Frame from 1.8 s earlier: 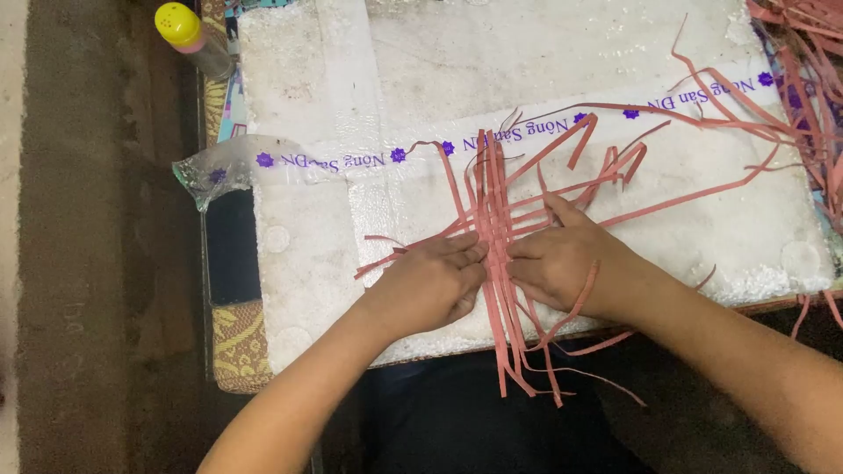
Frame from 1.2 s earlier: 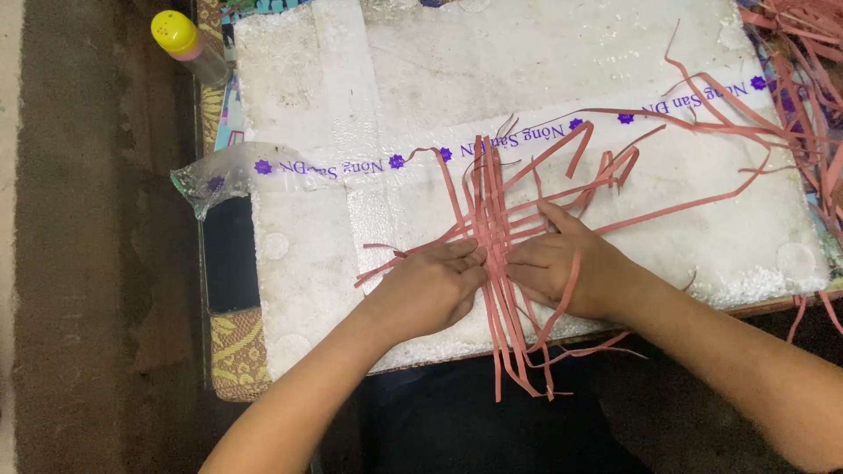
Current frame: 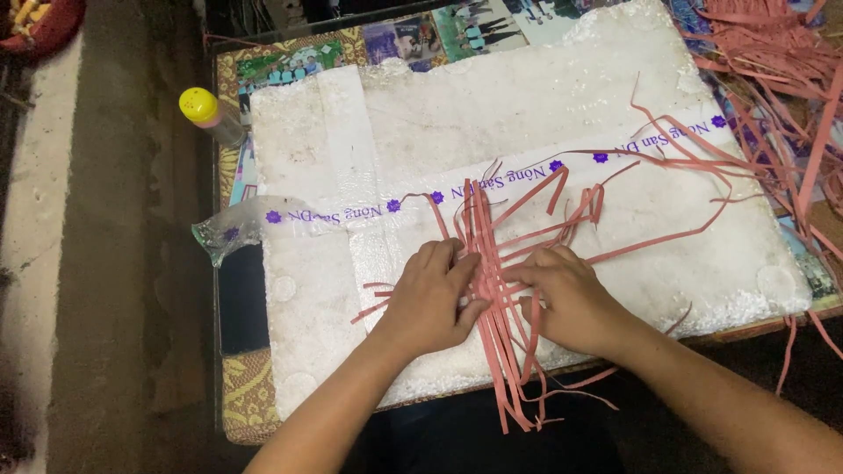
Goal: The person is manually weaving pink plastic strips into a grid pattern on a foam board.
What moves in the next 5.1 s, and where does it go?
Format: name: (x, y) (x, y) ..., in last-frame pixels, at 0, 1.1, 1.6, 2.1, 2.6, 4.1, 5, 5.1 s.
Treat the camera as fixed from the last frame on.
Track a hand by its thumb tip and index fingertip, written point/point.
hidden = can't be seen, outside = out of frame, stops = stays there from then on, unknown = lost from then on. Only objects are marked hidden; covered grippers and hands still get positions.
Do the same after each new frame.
woven grid of pink plastic strips: (489, 280) (485, 265) (484, 264) (484, 265) (484, 265) (483, 265) (489, 275) (490, 273)
left hand: (486, 304)/(475, 261) (489, 280)/(460, 261) stops
right hand: (526, 303)/(509, 283) (503, 268)/(500, 249) (501, 267)/(501, 253) (502, 268)/(503, 260) (500, 262)/(488, 226) (501, 260)/(494, 248) (507, 263)/(501, 254) (504, 266)/(500, 253)

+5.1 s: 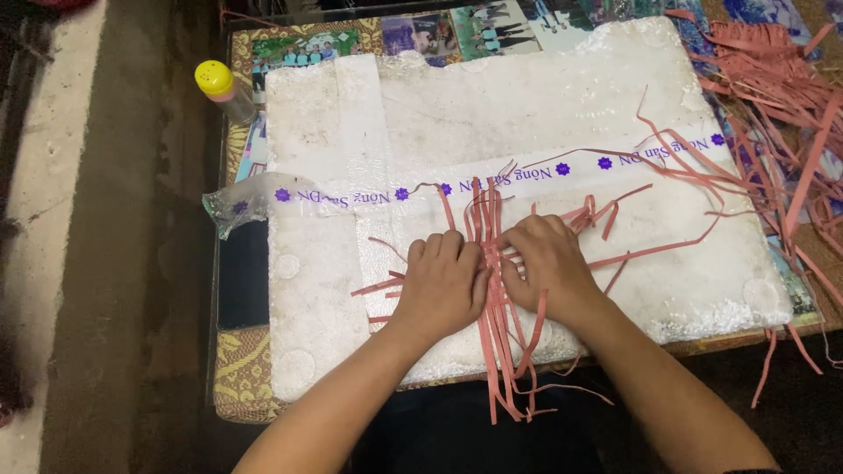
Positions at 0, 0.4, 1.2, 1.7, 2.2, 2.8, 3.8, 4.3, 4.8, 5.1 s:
woven grid of pink plastic strips: (491, 269) (490, 265) (488, 265) (487, 263) (486, 264) (485, 273) (481, 273) (485, 271) (487, 277) (485, 285)
left hand: (487, 273)/(473, 258) (492, 284)/(476, 261) (491, 284)/(468, 261) (491, 282)/(465, 257) (489, 283)/(465, 262) (455, 290)/(464, 264) (454, 277)/(451, 278) (455, 284)/(466, 280) (473, 282)/(469, 280) (470, 303)/(466, 295)
right hand: (505, 263)/(502, 250) (506, 267)/(504, 253) (507, 271)/(505, 257) (507, 268)/(495, 235) (506, 267)/(496, 244) (499, 265)/(496, 246) (506, 266)/(497, 262) (509, 266)/(496, 265) (503, 273)/(498, 268) (497, 282)/(495, 273)

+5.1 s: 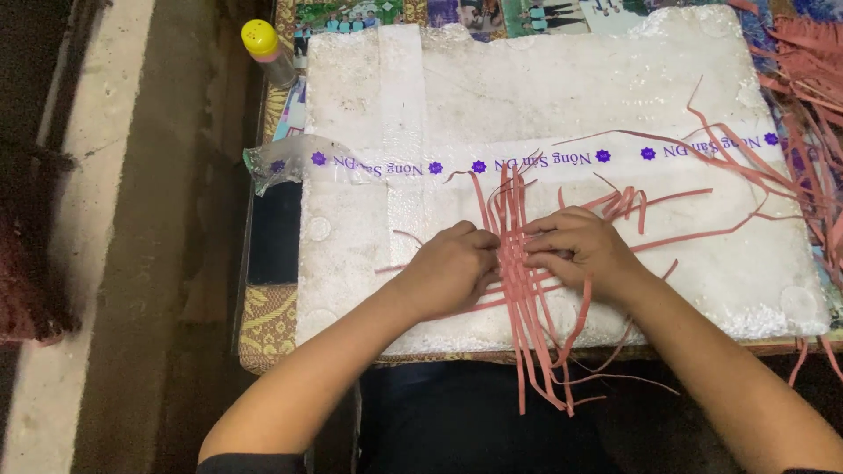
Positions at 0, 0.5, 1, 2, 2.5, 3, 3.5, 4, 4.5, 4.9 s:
woven grid of pink plastic strips: (512, 261) (501, 271) (519, 282) (518, 283) (518, 281) (518, 282) (518, 282) (508, 268) (509, 276) (508, 277)
left hand: (496, 277)/(492, 269) (490, 293)/(488, 285) (505, 288)/(506, 262) (506, 270)/(515, 243) (509, 264)/(511, 247) (508, 264)/(510, 249) (512, 269)/(511, 248) (501, 321)/(508, 304) stops
right hand: (525, 258)/(524, 250) (507, 277)/(503, 264) (543, 285)/(545, 269) (494, 310)/(530, 271) (493, 305)/(525, 272) (494, 302)/(524, 272) (518, 331)/(548, 294) (539, 320)/(539, 300) (552, 294)/(541, 300) (547, 303)/(536, 298)

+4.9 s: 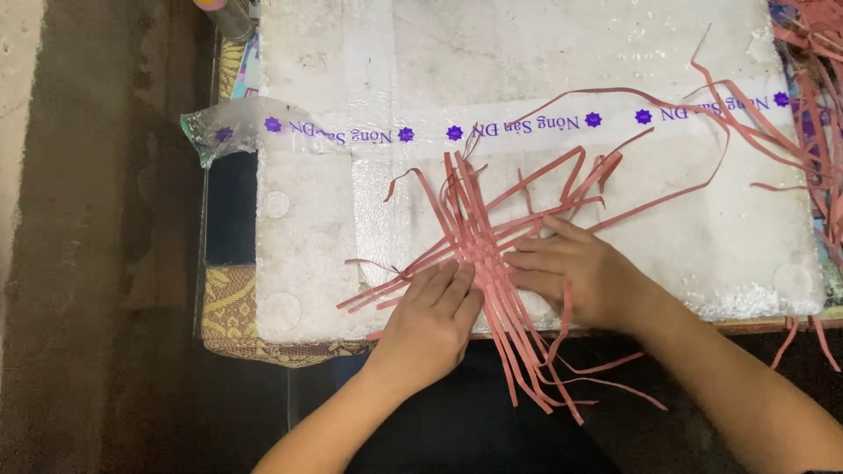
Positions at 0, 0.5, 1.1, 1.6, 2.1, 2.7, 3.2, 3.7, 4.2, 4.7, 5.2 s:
woven grid of pink plastic strips: (483, 258) (479, 257) (484, 252) (473, 239) (471, 237) (474, 238) (482, 245) (484, 247) (478, 247) (485, 254) (487, 251)
single pink plastic strip: hidden hidden hidden hidden hidden hidden hidden hidden outside (816, 185) outside
left hand: (475, 307)/(479, 292) (469, 301)/(477, 295) (479, 300)/(478, 285) (482, 254)/(453, 220) (482, 257)/(454, 227) (483, 259)/(456, 231) (486, 268)/(481, 219) (497, 277)/(482, 217) (486, 281)/(487, 230) (499, 290)/(502, 246) (502, 290)/(500, 247)
right hand: (525, 287)/(514, 281) (520, 278)/(505, 275) (513, 261)/(499, 259) (477, 231)/(478, 208) (480, 233)/(483, 218) (479, 235)/(485, 222) (487, 237)/(486, 222) (503, 245)/(490, 231) outside (839, 179)/(831, 161) outside

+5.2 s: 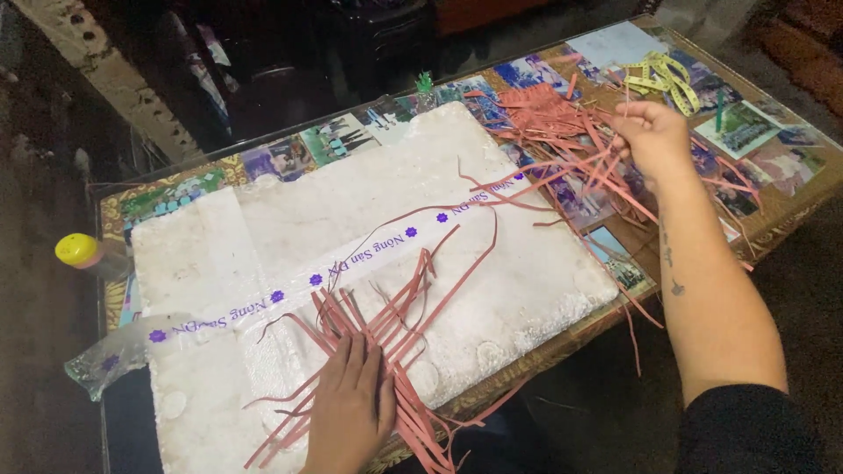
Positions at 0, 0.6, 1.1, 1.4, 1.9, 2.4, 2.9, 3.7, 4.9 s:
single pink plastic strip: (616, 147) (617, 78) (654, 49) (641, 61) (664, 90) (536, 174) (509, 189) (564, 343) (460, 374)
left hand: (391, 379)/(379, 345) (392, 379)/(380, 348) (393, 380)/(380, 347) (392, 380)/(380, 346) (394, 382)/(387, 349) (394, 403)/(391, 370) (366, 401)/(364, 382) (360, 375)/(358, 343) (383, 358)/(389, 350)
right hand: (611, 128)/(610, 115) (585, 109)/(586, 107) (627, 76)/(627, 75) (591, 89)/(594, 88) (615, 91)/(620, 93) (604, 129)/(594, 126) (515, 190)/(506, 181) (571, 309)/(566, 306) (474, 388)/(461, 371)

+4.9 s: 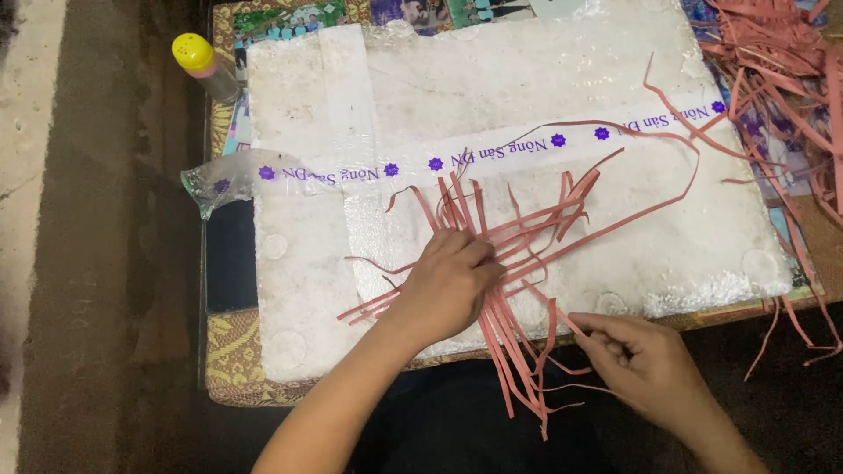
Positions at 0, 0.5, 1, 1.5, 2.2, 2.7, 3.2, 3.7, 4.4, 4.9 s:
single pink plastic strip: (569, 323) (576, 327) (567, 320) (560, 312) (560, 314) (558, 312) (545, 292) stops
left hand: (491, 279)/(498, 272) (501, 273)/(502, 280) (506, 266)/(505, 274) (514, 265)/(507, 270) (502, 271)/(503, 274) (499, 277)/(501, 279) (496, 248)/(505, 239) (485, 240)/(497, 230) (495, 261)/(505, 257) (507, 263)/(513, 245)
right hand: (582, 343)/(570, 320) (587, 345)/(573, 325) (578, 330)/(566, 314) (561, 324)/(551, 295) (570, 329)/(559, 304) (569, 325)/(556, 304) (554, 308)/(549, 294) (560, 309)/(551, 295) stops

